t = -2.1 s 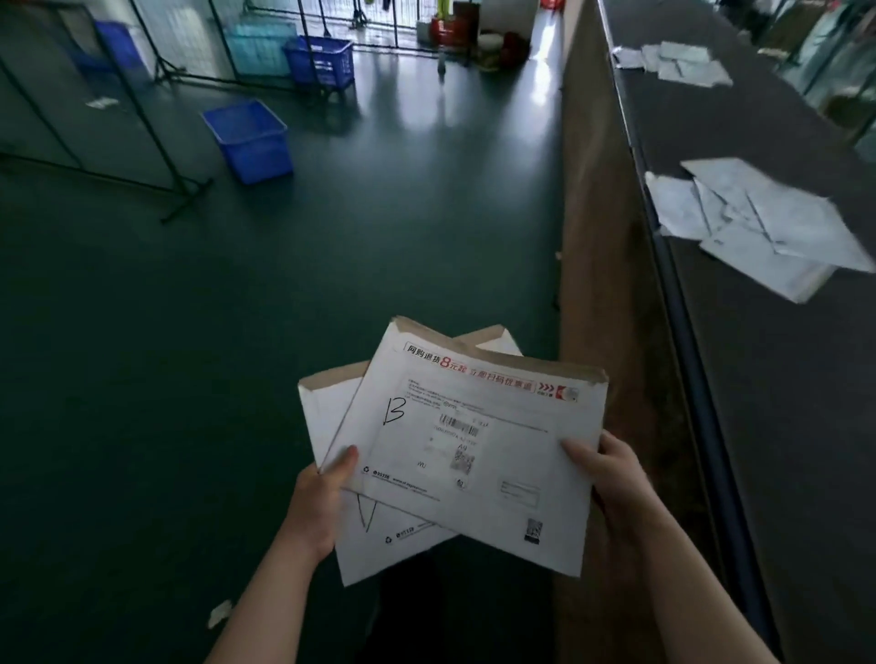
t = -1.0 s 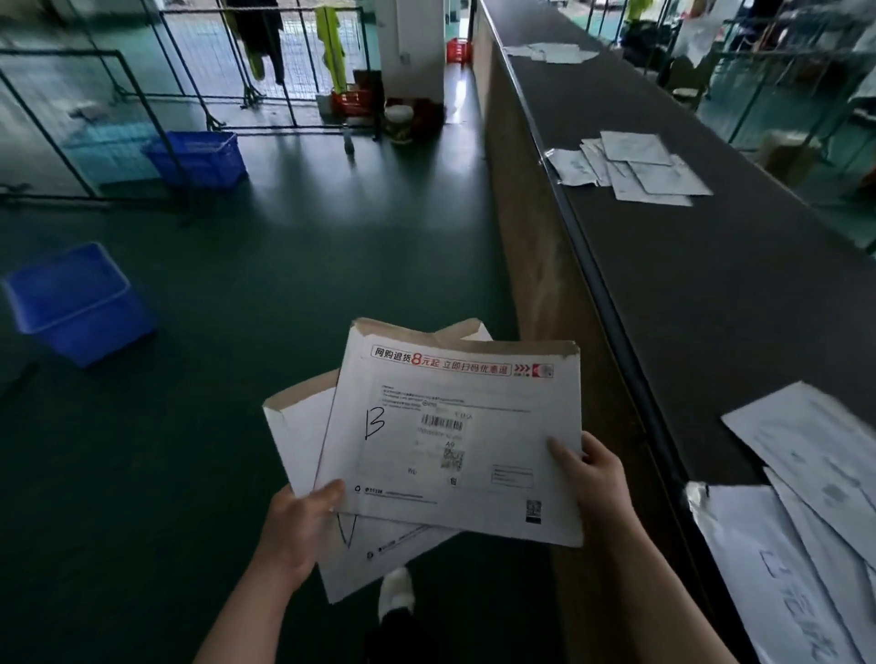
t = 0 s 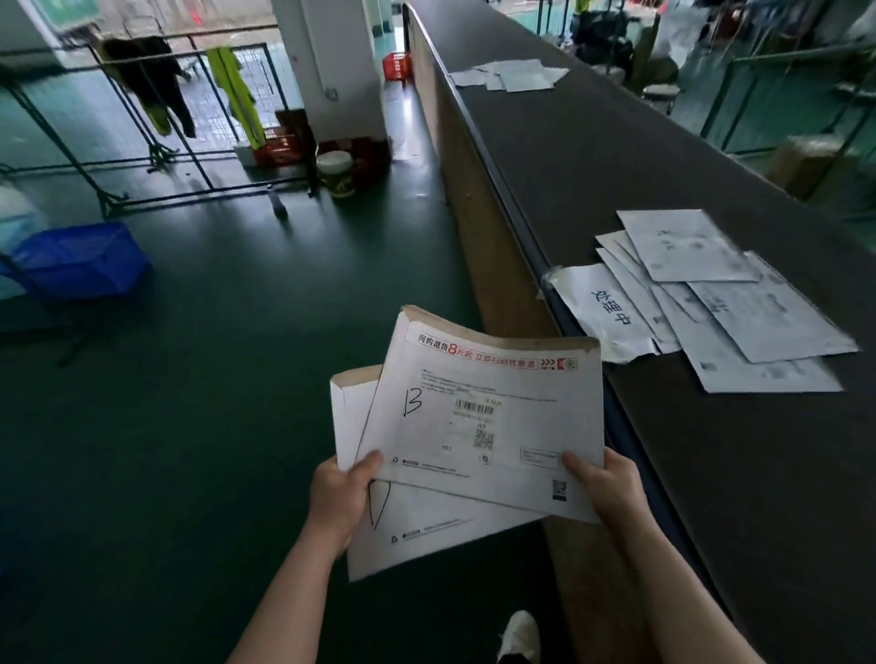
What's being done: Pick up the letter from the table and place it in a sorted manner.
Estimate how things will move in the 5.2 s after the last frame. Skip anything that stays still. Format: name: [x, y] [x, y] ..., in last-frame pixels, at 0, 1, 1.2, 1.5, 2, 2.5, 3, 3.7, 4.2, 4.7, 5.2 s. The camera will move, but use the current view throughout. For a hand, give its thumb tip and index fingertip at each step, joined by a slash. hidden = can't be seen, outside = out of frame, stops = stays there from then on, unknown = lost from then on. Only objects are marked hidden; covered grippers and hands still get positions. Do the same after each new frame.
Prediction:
white envelope marked B with red print: [483, 415] [614, 265] [654, 278] [746, 260] [720, 245] [720, 245] hidden hidden hidden hidden hidden
white envelope marked D with brown flap: [418, 507] [523, 231] [566, 231] [592, 238] [604, 242] [643, 317] outside hidden hidden hidden hidden
left hand: [381, 454]/[383, 449] [502, 224]/[509, 218] [531, 223]/[540, 215] [545, 224]/[554, 221] [565, 220]/[576, 223] [628, 270]/[642, 284] [663, 585]/[680, 591] unknown
right hand: [562, 452]/[566, 452] [627, 251]/[627, 253] [657, 263]/[658, 265] [728, 243]/[736, 252] [725, 234]/[742, 260] [628, 363]/[631, 376] outside unknown

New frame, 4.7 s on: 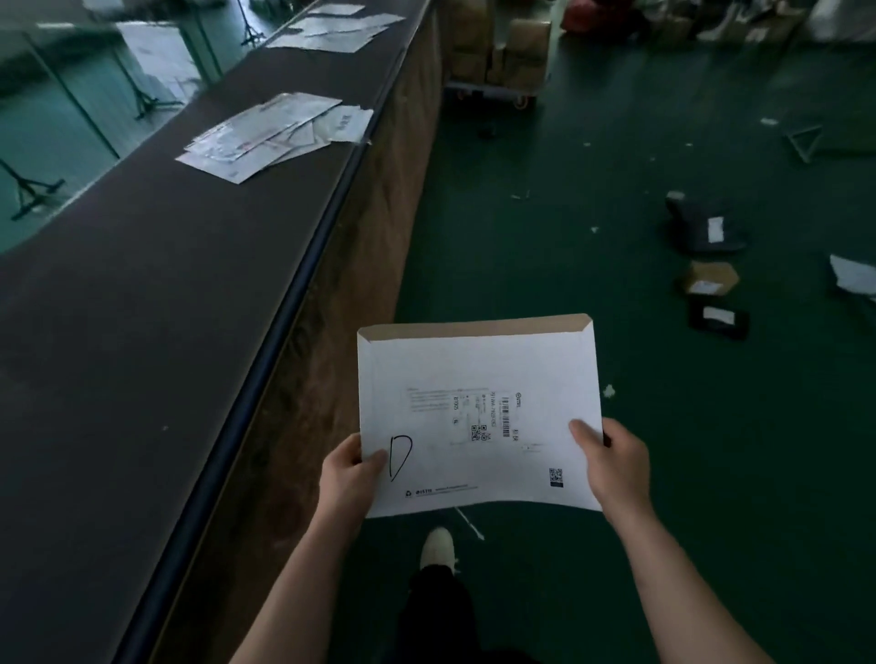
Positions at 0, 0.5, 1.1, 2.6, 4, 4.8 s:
white envelope marked D with brown flap: [479, 415] [495, 219] [454, 131] [272, 92] hidden hidden
left hand: [384, 448]/[385, 435] [426, 234]/[428, 224] [416, 133]/[417, 133] [322, 106]/[309, 114] [419, 10]/[419, 9] [406, 10]/[402, 12]
right hand: [573, 424]/[579, 450] [554, 240]/[554, 255] [499, 126]/[495, 122] [317, 63]/[315, 63] [431, 10]/[429, 12] [412, 1]/[407, 5]

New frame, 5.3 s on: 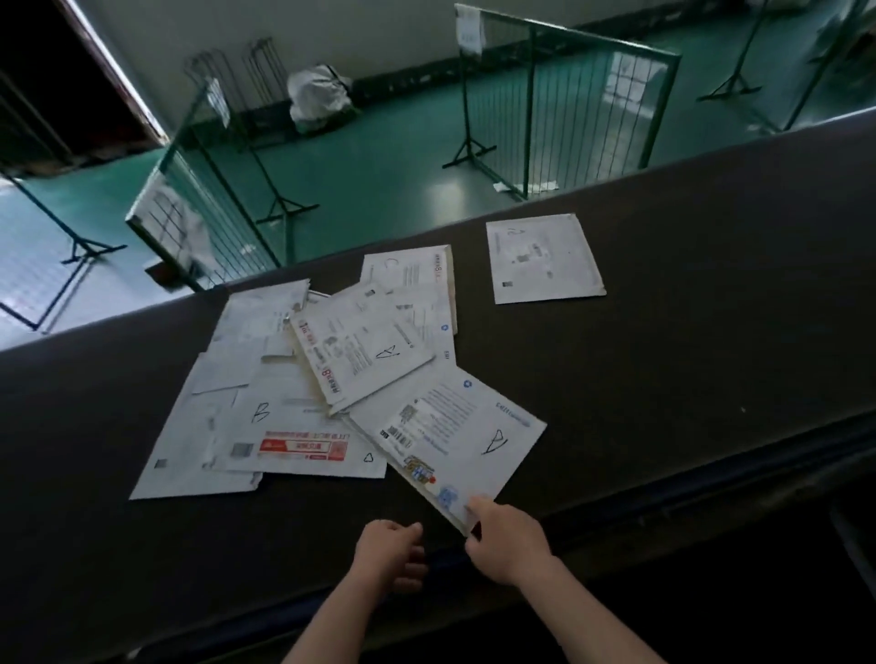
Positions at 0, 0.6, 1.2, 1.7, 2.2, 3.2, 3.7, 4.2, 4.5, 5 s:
white envelope marked A with blue print: [446, 438] [405, 526] [360, 521] [388, 429] [303, 453] [112, 509] [115, 494] [126, 522] [105, 469] [19, 581]
white envelope marked C with blue print: [256, 329] [256, 329] [256, 329] [256, 329] [256, 329] [258, 324] [219, 344] [184, 495] [237, 522] [236, 579]
left hand: [422, 529]/[418, 542] [410, 592]/[410, 567] [313, 574]/[322, 527] [375, 499]/[366, 475] [300, 544]/[292, 531] [136, 589]/[138, 571] [138, 567]/[143, 552] [102, 573]/[116, 552] [100, 578]/[136, 556] outside
right hand: [468, 535]/[466, 510] [465, 565]/[466, 532] [460, 497]/[457, 485] [456, 423]/[452, 401] [384, 404]/[382, 380] [206, 390]/[224, 363] [178, 381]/[190, 383] [249, 448]/[223, 454] [305, 433]/[291, 444] [290, 509]/[282, 491]

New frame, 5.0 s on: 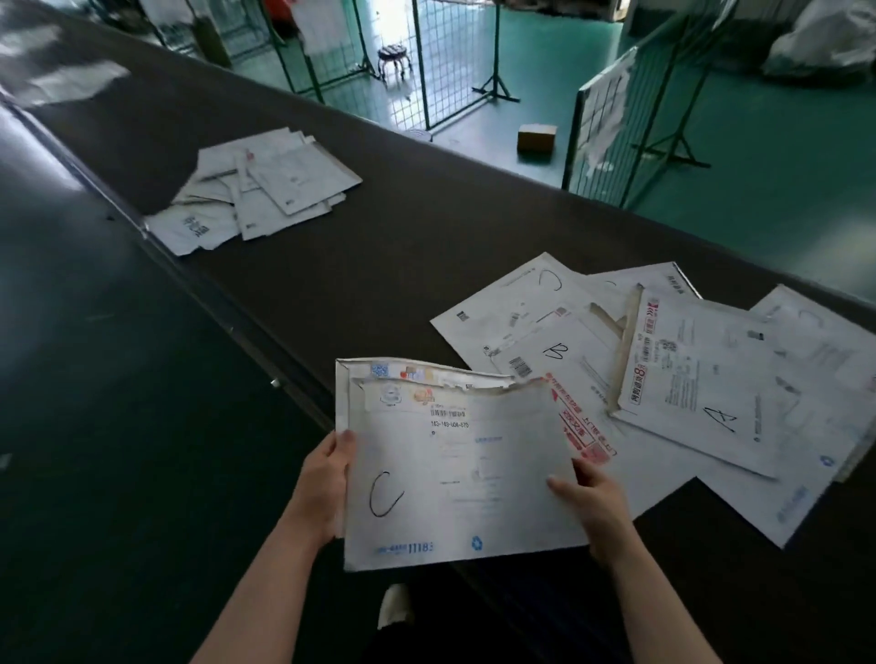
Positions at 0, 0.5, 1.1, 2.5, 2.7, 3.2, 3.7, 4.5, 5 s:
white envelope marked A with blue print: [411, 372] [157, 337] [54, 392] outside outside outside outside [18, 55] outside
white envelope marked C with blue print: [463, 472] [213, 410] [108, 318] outside outside outside outside [70, 39] [43, 30]
left hand: [348, 429]/[370, 429] [87, 432]/[110, 420] [40, 372]/[34, 362] outside outside outside outside outside outside
right hand: [546, 482]/[551, 460] [292, 387]/[297, 368] [175, 296]/[178, 286] [5, 148]/[13, 150] outside/[10, 129] outside outside [82, 46]/[99, 50] [12, 46]/[27, 51]

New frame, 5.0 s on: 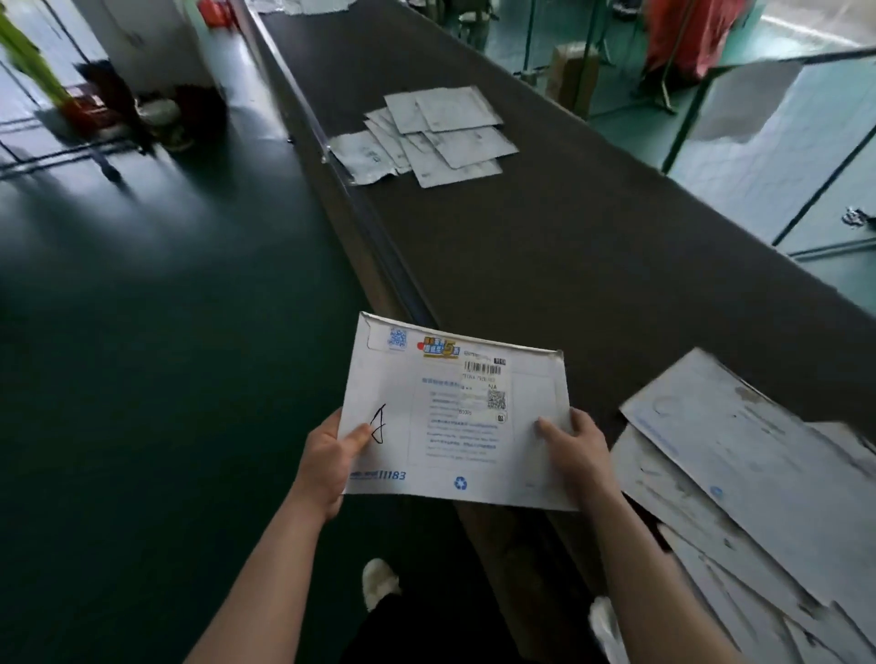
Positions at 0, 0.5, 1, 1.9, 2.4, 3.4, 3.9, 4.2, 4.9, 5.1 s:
white envelope marked A with blue print: [458, 415] [220, 257] [192, 118] [193, 12] outside outside outside outside outside hidden
left hand: [368, 427]/[380, 409] [194, 320]/[198, 306] [181, 168]/[183, 166] [179, 55]/[187, 60] [159, 20]/[166, 26] outside outside outside outside [250, 8]/[251, 9]
right hand: [540, 418]/[558, 408] [312, 290]/[314, 282] [265, 160]/[268, 157] [258, 58]/[258, 56] [227, 21]/[230, 24] outside outside outside outside [238, 8]/[240, 12]

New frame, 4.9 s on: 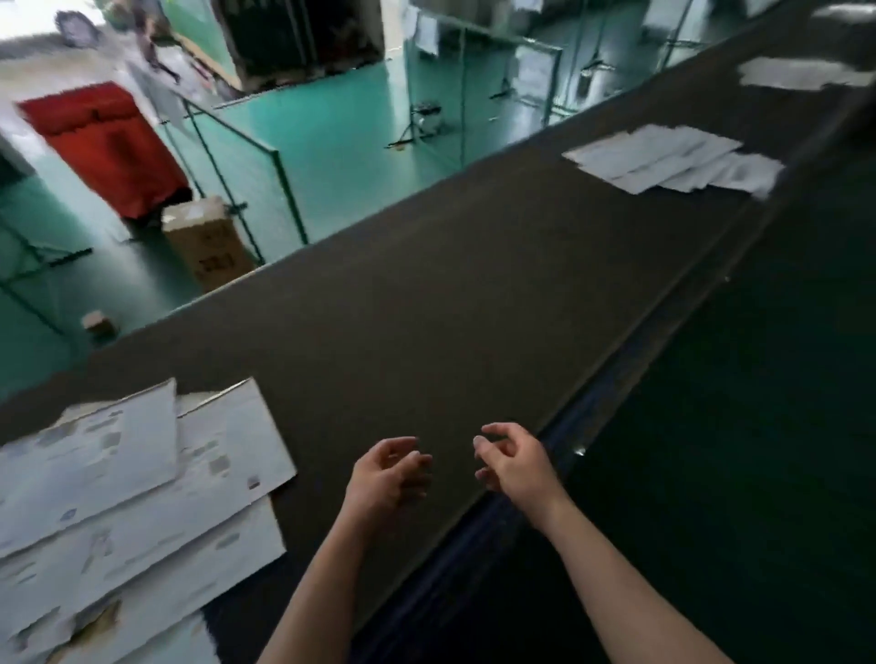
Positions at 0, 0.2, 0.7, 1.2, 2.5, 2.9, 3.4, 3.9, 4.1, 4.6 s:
left hand: [416, 459]/[418, 448] [631, 428]/[634, 419] [795, 333]/[796, 328] outside outside outside outside outside outside outside
right hand: [475, 441]/[479, 434] [681, 437]/[679, 435] [852, 347]/[842, 350] outside outside outside outside outside outside outside

